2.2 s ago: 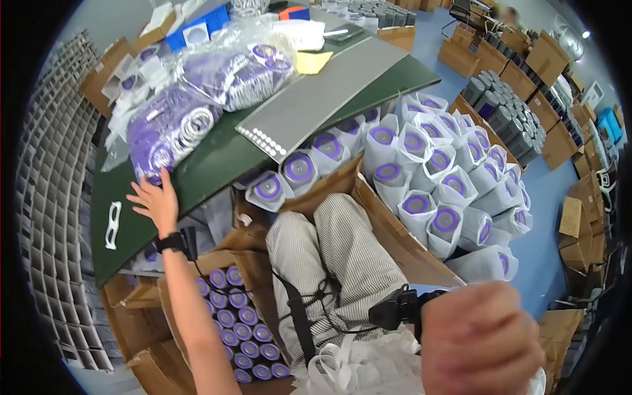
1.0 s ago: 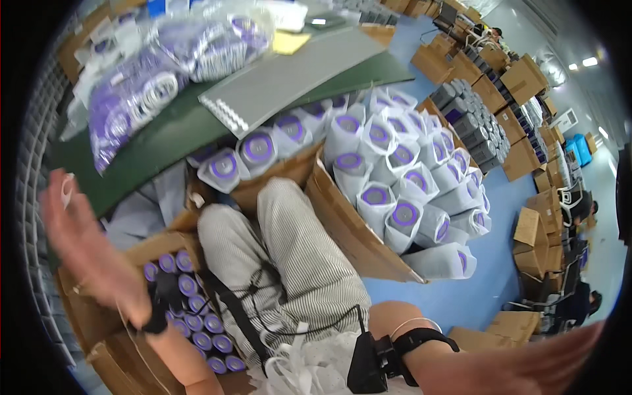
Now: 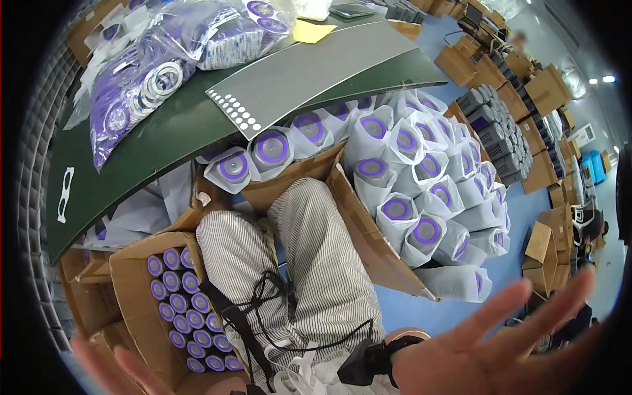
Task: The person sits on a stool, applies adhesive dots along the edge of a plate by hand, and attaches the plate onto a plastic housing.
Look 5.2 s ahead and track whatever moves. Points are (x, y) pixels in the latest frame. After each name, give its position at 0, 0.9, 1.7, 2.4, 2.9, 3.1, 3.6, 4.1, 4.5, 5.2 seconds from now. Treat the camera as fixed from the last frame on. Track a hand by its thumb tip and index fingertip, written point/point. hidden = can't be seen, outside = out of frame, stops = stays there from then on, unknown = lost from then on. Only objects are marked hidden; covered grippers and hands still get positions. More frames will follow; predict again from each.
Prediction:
right hand: (539, 352)/(553, 319) (240, 132)/(254, 117) (260, 134)/(253, 121) (256, 137)/(253, 126) (263, 132)/(254, 126) (264, 135)/(252, 128) (268, 139)/(259, 139) (266, 135)/(259, 136) (258, 139)/(253, 137) (257, 130)/(252, 120)

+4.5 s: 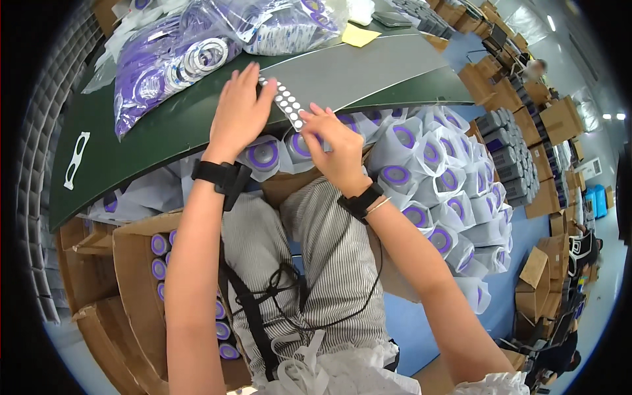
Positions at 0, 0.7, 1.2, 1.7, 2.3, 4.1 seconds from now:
long gray backing sheet with adhesive dots: (355, 73) (337, 72) (334, 80) (318, 82) (322, 76) (376, 67)
left hand: (274, 83)/(255, 65) (256, 260)/(257, 253) (258, 259)/(260, 257) (263, 260)/(264, 258) (262, 252)/(263, 248) (275, 118)/(288, 99)
right hand: (307, 135)/(304, 132) (306, 126)/(305, 116) (307, 117)/(306, 112) (311, 126)/(309, 118) (313, 125)/(312, 118) (288, 130)/(308, 98)

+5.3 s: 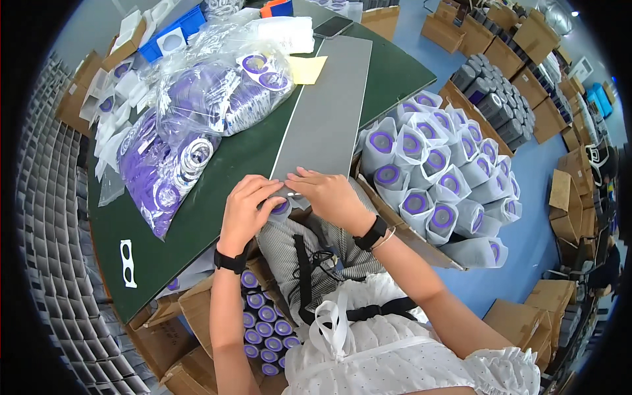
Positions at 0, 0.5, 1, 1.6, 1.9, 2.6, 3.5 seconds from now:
long gray backing sheet with adhesive dots: (328, 114) (327, 114) (307, 126) (299, 137) (297, 138) (289, 139) (291, 143)
left hand: (280, 199)/(278, 186) (271, 187)/(273, 179) (243, 203)/(251, 192) (229, 222)/(238, 210) (228, 226)/(236, 213) (233, 228)/(238, 216) (237, 237)/(235, 237)
right hand: (310, 193)/(292, 182) (311, 207)/(311, 173) (296, 214)/(302, 194) (257, 167)/(261, 139) stops

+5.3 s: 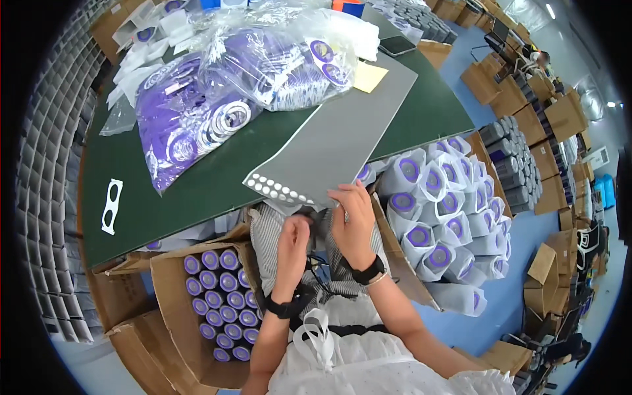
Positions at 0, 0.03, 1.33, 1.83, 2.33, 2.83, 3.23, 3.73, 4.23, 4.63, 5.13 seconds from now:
long gray backing sheet with adhesive dots: (341, 135) (341, 135) (358, 118) (349, 121) (354, 121) (339, 142) (340, 136) (334, 136) (340, 136) (343, 137) (332, 153)
left hand: (304, 223)/(309, 225) (307, 220)/(311, 222) (340, 200)/(337, 192) (326, 196)/(330, 201) (328, 199)/(340, 206) (304, 220)/(322, 227) (297, 226)/(313, 230) (309, 229)/(267, 207) (317, 227)/(276, 202) (304, 225)/(268, 207) (236, 260)/(211, 256)
right hand: (338, 205)/(333, 194) (340, 204)/(333, 194) (349, 201)/(348, 190) (338, 198)/(349, 196) (346, 205)/(338, 187) (339, 220)/(351, 192) (322, 229)/(323, 206) (325, 229)/(327, 215) (334, 227)/(333, 215) (327, 236)/(328, 233) (358, 229)/(359, 228)

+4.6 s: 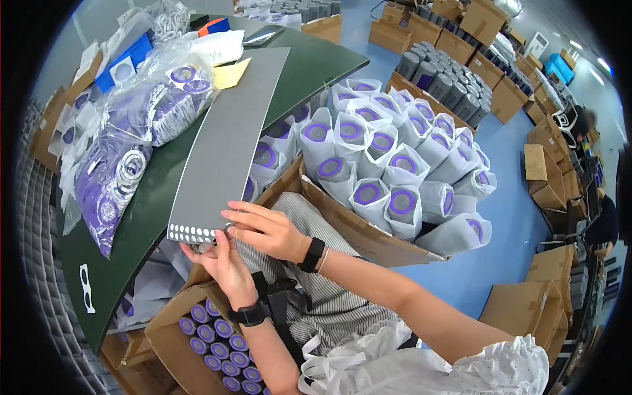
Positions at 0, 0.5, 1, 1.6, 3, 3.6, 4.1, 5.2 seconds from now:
long gray backing sheet with adhesive dots: (228, 136) (206, 189) stops
gray cylindrical plastic housing with purple grille: hidden hidden hidden (228, 329) hidden (239, 378) (250, 287) (290, 275)
left hand: (216, 234)/(186, 233) (186, 297)/(171, 303) (223, 388)/(226, 387) (250, 330)/(224, 331) (333, 252)/(327, 246) outside (195, 361)/(188, 338) (227, 306)/(216, 283)
right hand: (240, 234)/(236, 230) (290, 217)/(289, 215) (291, 230)/(281, 191) (295, 228)/(286, 185) (267, 238)/(272, 190) (234, 322)/(240, 300) (305, 223)/(307, 194) (340, 249)/(344, 211)

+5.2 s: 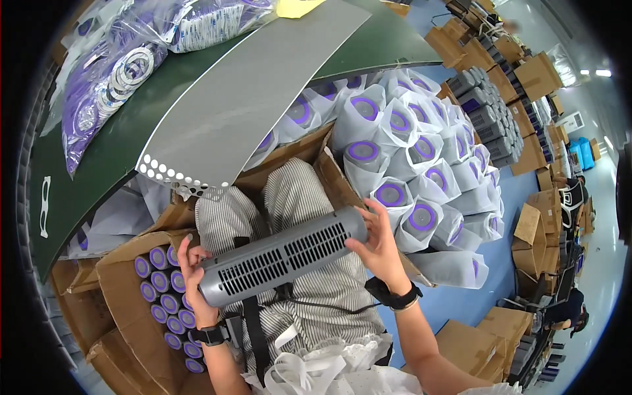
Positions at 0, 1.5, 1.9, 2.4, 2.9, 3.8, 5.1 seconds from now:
gray cylindrical plastic housing with purple grille: (283, 257) (292, 275) (289, 278) (286, 280) (286, 280) (287, 282) (287, 286)
left hand: (197, 272)/(190, 238) (218, 296)/(194, 278) (225, 297)/(192, 275) (221, 295)/(177, 273) (212, 300)/(158, 273) (217, 309)/(168, 290) (211, 309)/(165, 300)
right hand: (347, 244)/(365, 205) (353, 269)/(359, 238) (358, 271)/(357, 247) (357, 270)/(359, 244) (357, 271)/(360, 245) (356, 275)/(362, 249) (356, 279)/(362, 252)

